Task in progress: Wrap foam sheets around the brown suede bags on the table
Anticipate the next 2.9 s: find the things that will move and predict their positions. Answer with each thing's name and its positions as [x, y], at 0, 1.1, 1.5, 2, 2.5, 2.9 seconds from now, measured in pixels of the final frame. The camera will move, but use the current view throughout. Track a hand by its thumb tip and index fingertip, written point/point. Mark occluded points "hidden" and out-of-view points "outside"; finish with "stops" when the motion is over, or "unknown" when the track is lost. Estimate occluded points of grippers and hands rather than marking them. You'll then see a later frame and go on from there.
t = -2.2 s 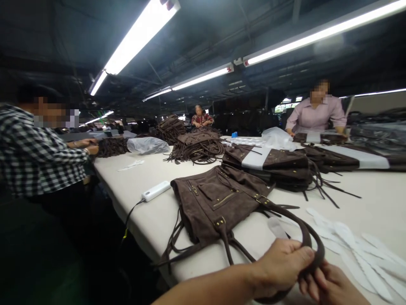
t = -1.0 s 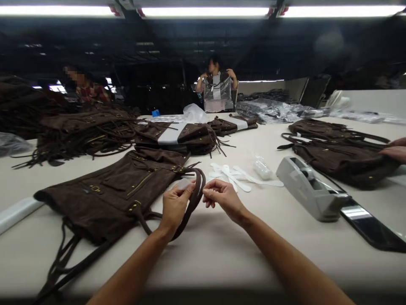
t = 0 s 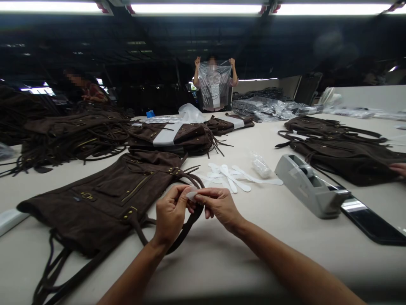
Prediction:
brown suede bag: [101, 202] [112, 197] [112, 196] [107, 195] [102, 204] [105, 200]
white foam strip: [192, 196] [203, 199] [202, 196] [199, 199] [198, 197] [196, 201]
left hand: [192, 190]/[194, 192] [203, 205]/[203, 204] [202, 195]/[199, 191] [198, 196]/[194, 207] [196, 190]/[193, 205] [177, 181]/[175, 198]
right hand: [195, 196]/[190, 197] [195, 203]/[203, 201] [198, 198]/[204, 199] [199, 195]/[205, 203] [197, 192]/[202, 204] [198, 197]/[205, 210]

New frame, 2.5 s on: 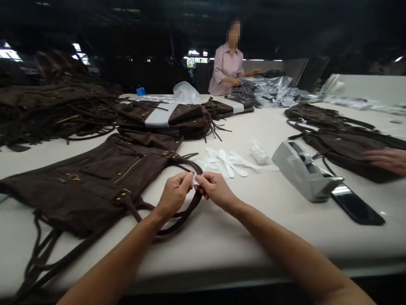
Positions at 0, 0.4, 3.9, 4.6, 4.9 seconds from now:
brown suede bag: [86, 185] [89, 181] hidden hidden [249, 125]
left hand: [193, 173]/[190, 188] [173, 163]/[170, 181] unknown

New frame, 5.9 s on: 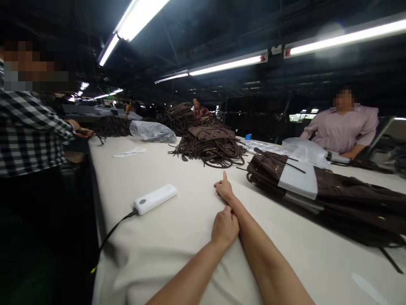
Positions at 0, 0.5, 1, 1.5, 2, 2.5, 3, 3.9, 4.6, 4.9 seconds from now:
left hand: [232, 215]/[237, 214] [234, 216]/[237, 211] [235, 216]/[237, 211] [236, 216]/[237, 210] [235, 216]/[237, 210] [236, 217]/[238, 211] [237, 219]/[238, 212] [239, 222]/[240, 217] [223, 193]/[226, 194] [219, 194]/[224, 192]
right hand: [217, 186]/[226, 171] [222, 176]/[232, 167] [224, 177]/[232, 167] [224, 178]/[233, 167] [224, 178]/[233, 168] [224, 178]/[233, 168] [225, 178]/[233, 169] [227, 180]/[231, 172] [222, 174]/[224, 167] [220, 158]/[224, 149]

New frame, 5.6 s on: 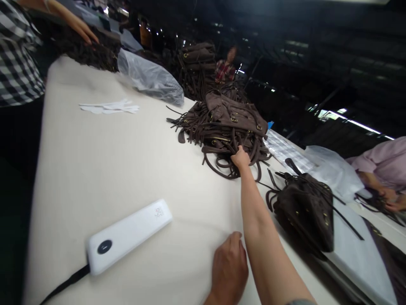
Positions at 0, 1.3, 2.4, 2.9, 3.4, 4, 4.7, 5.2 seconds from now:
stack of brown suede bags: [225, 129] [228, 160] [221, 185] [212, 205] [224, 229] outside outside outside
white power bank: [130, 236] [130, 236] [126, 236] [94, 303] outside stops
left hand: [236, 244]/[244, 243] outside outside/[79, 278] unknown
right hand: [234, 157]/[237, 149] [244, 261]/[243, 235] outside outside unknown

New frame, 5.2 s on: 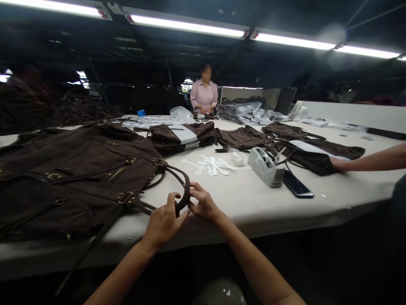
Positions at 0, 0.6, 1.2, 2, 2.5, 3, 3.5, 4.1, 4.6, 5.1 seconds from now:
stack of brown suede bags: [73, 180] [109, 169] [121, 167] [154, 160] [152, 157] [135, 162] [86, 178] [88, 171] [90, 174] [90, 175]
white foam strip: hidden [207, 161] [198, 183] [197, 188] [198, 186] [198, 183] [197, 189] hidden hidden [203, 194]
white foam strip: hidden hidden hidden hidden [219, 165] [217, 165] [208, 156] [200, 175] [191, 195] [190, 175]
left hand: [186, 209]/[180, 200] [195, 197]/[192, 198] [195, 169]/[194, 173] [195, 175]/[193, 176] [195, 171]/[193, 173] [195, 175]/[192, 174] [181, 166]/[183, 174] [184, 178]/[191, 188] [182, 180]/[185, 183] [196, 177]/[195, 179]
right hand: [191, 203]/[184, 199] [211, 167]/[212, 166] [192, 176]/[191, 177] [204, 165]/[206, 167] [222, 166]/[225, 165] [225, 167]/[227, 165] [205, 162]/[207, 165] [182, 184]/[188, 194] [186, 180]/[186, 187] [196, 175]/[200, 179]

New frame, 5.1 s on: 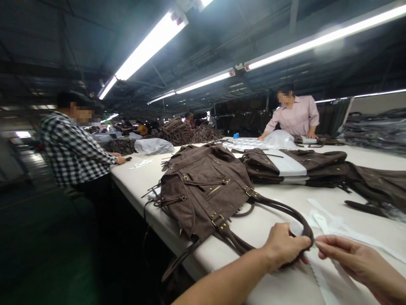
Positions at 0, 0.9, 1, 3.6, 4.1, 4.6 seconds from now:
white foam strip: [299, 233] [309, 225] [311, 227] [299, 240] [301, 248] [302, 244]
left hand: [314, 245]/[310, 246] [295, 223]/[293, 225] [293, 222]/[288, 223] [299, 234]/[297, 236] [300, 249]/[298, 252] [300, 241]/[295, 247]
right hand: [313, 240]/[316, 248] [313, 227]/[310, 234] [312, 229]/[311, 233] unknown

